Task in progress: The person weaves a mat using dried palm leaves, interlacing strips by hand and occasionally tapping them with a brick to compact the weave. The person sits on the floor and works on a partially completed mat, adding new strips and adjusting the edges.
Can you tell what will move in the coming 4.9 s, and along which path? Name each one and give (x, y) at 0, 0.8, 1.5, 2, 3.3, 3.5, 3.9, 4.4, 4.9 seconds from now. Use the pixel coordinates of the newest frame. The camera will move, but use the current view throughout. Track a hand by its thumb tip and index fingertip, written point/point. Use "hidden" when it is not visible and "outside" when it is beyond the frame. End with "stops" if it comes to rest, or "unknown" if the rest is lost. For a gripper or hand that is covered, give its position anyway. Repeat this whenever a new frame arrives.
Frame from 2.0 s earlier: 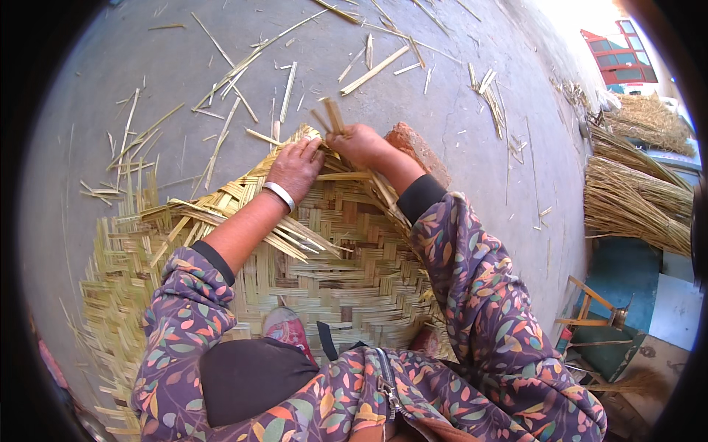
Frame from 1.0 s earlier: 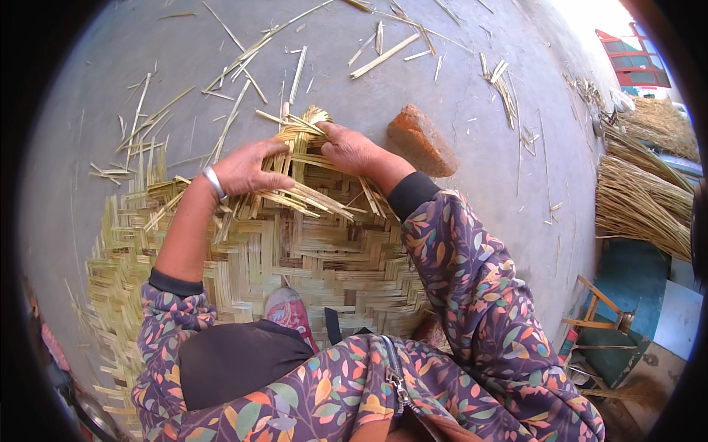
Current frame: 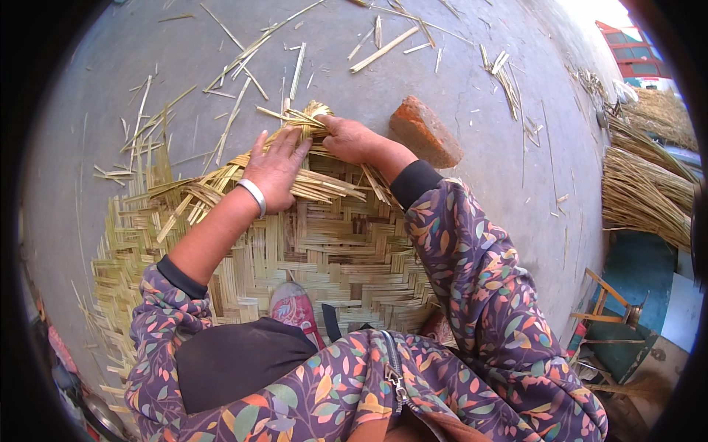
left hand: (287, 189)/(305, 138) (297, 197)/(317, 136) (287, 178)/(318, 137) (300, 163)/(315, 141) (304, 146)/(312, 129) (294, 128)/(294, 118) (279, 117)/(283, 116) (277, 109)/(281, 115) (284, 111)/(286, 115)

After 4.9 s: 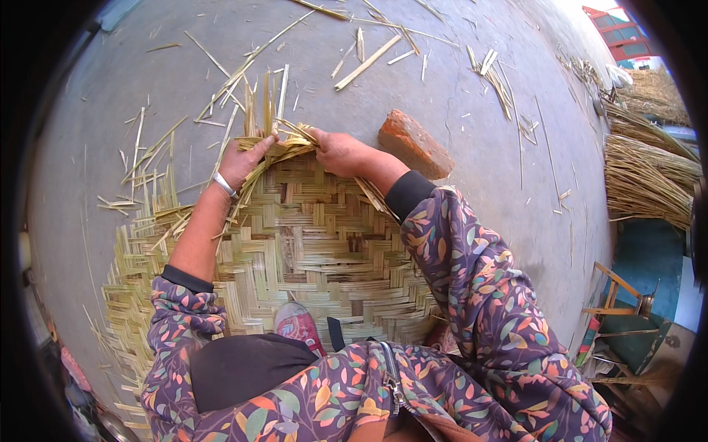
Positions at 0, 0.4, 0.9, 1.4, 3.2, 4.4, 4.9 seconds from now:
left hand: (272, 136)/(276, 139) (267, 131)/(270, 135) (277, 142)/(275, 136) (263, 129)/(265, 134) (285, 125)/(282, 144) (285, 123)/(281, 141) (290, 136)/(284, 143)
right hand: (320, 157)/(306, 133) (321, 160)/(304, 136) (323, 154)/(308, 131) (323, 158)/(306, 138) (306, 178)/(301, 153) (306, 189)/(291, 169) (291, 203)/(286, 173)

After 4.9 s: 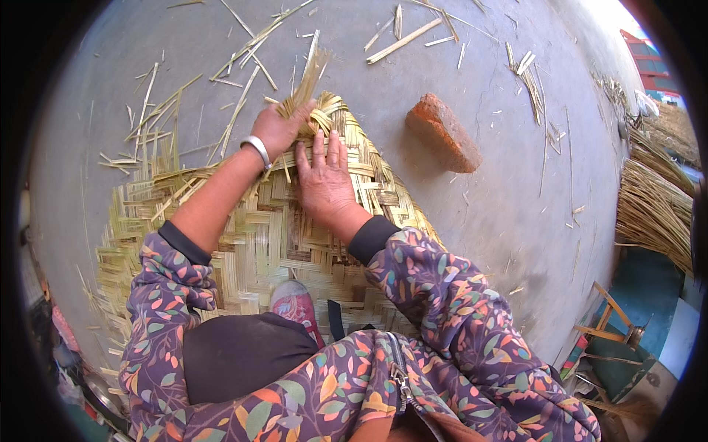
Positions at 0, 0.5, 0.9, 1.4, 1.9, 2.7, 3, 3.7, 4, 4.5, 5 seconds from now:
left hand: (312, 104)/(304, 112) (326, 112)/(313, 122) (317, 108)/(308, 118) (319, 103)/(310, 118) (317, 150)/(321, 135) (316, 144)/(331, 136) (308, 168)/(331, 160) (329, 179)/(321, 141) (310, 129)/(315, 108) (324, 126)/(321, 113) (322, 121)/(320, 111)
right hand: (304, 175)/(302, 143) (316, 168)/(312, 144) (308, 180)/(305, 146) (304, 186)/(304, 149) (307, 192)/(329, 149) (352, 170)/(344, 157) (351, 157)/(348, 152) (338, 169)/(339, 152) (330, 175)/(333, 149) (336, 173)/(336, 154) (330, 184)/(330, 153)

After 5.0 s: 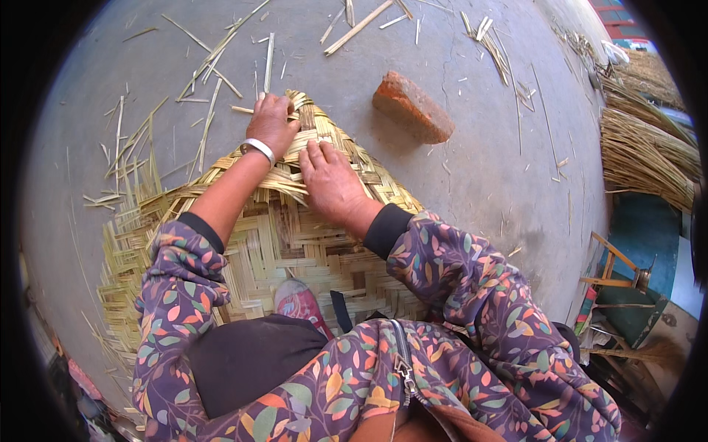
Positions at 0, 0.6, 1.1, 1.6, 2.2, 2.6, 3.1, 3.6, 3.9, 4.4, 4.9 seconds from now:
woven palm leaf mat: (285, 243) (281, 246) (286, 247) (286, 245) (289, 245) (286, 249) (288, 257) (292, 256) (293, 256) (291, 256) (260, 248)
red brick: (413, 107) (413, 107) (413, 107) (413, 107) (401, 97) (323, 54) (247, 61) (289, 42) (314, 99) (355, 152) (337, 143)
left hand: (292, 120)/(288, 110) (296, 139)/(286, 119) (297, 143)/(290, 122) (327, 181)/(333, 158) (329, 186)/(336, 168) (330, 189)/(337, 174) (336, 189)/(339, 179) (337, 192)/(342, 181) (335, 193)/(342, 179) (329, 193)/(336, 184) (316, 217)/(321, 183)
right hand: (310, 178)/(305, 148) (305, 194)/(302, 160) (328, 205)/(325, 169) (322, 207)/(321, 176) (403, 120)/(417, 80) (332, 88)/(356, 31) (272, 97)/(274, 40) (300, 74)/(316, 9) (317, 122)/(334, 72) (364, 173)/(373, 125) (353, 169)/(355, 132)

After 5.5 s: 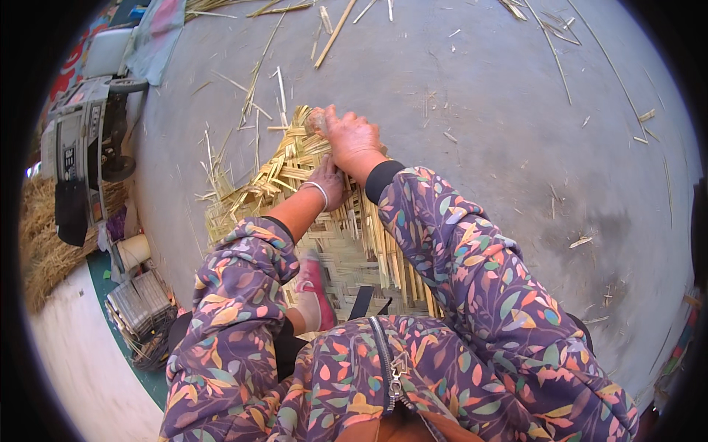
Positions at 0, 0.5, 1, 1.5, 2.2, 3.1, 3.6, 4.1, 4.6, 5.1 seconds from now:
woven palm leaf mat: (326, 243) (337, 251) (321, 250) (328, 257) (308, 241) (308, 217) (313, 217) (304, 231) (269, 260) (296, 260)
red brick: (319, 123) (359, 117) (400, 120) (415, 123) (348, 80) (272, 136) (191, 136) (199, 168) (249, 182) (255, 176)
left hand: (349, 192)/(343, 160) (365, 175)/(368, 155) (216, 204)/(220, 211) (252, 217)/(259, 222) (271, 212)/(262, 184) (287, 195)/(286, 174) (292, 195)/(298, 179) (295, 196)/(301, 179) (277, 197)/(281, 189) (211, 220)/(205, 212)
right hand: (340, 142)/(336, 106) (368, 137)/(368, 98) (403, 137)/(410, 92) (419, 140)/(424, 98) (351, 90)/(337, 59) (276, 127)/(262, 128) (208, 133)/(184, 127) (218, 164)/(188, 162) (257, 177)/(239, 171) (264, 176)/(242, 168)

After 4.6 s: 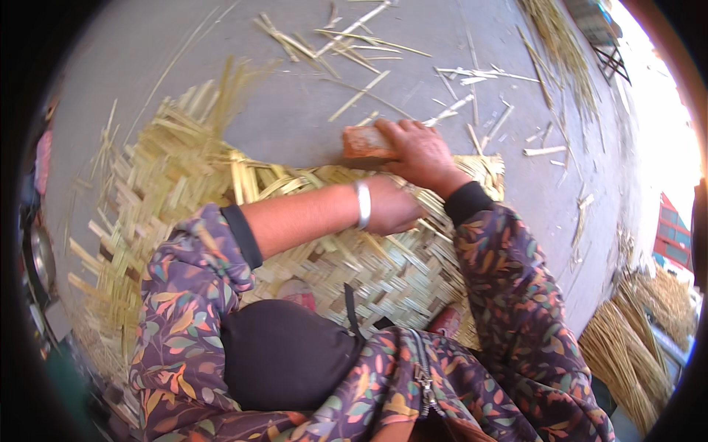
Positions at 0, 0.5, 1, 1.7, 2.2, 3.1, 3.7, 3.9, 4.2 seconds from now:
woven palm leaf mat: (293, 254) (275, 246) (258, 256) (277, 278) (281, 278) (285, 285) (281, 289) stops
red brick: (370, 146) (379, 148) (378, 149) (319, 181) (307, 216) (269, 170) (261, 176) (296, 163) (292, 188)
left hand: (407, 219)/(409, 210) (239, 99)/(223, 72) (227, 143)/(219, 130) (256, 266)/(275, 224) (257, 270)/(281, 241) (262, 267)/(284, 244) (267, 271)/(287, 251) (265, 271)/(286, 250) (260, 276)/(283, 253)
right hand: (389, 158)/(383, 125) (397, 167)/(386, 126) (394, 170)/(386, 129) (336, 206)/(329, 155) (324, 227)/(314, 196) (292, 190)/(285, 152) (286, 204)/(271, 148) (317, 198)/(313, 144) (306, 209)/(298, 164)

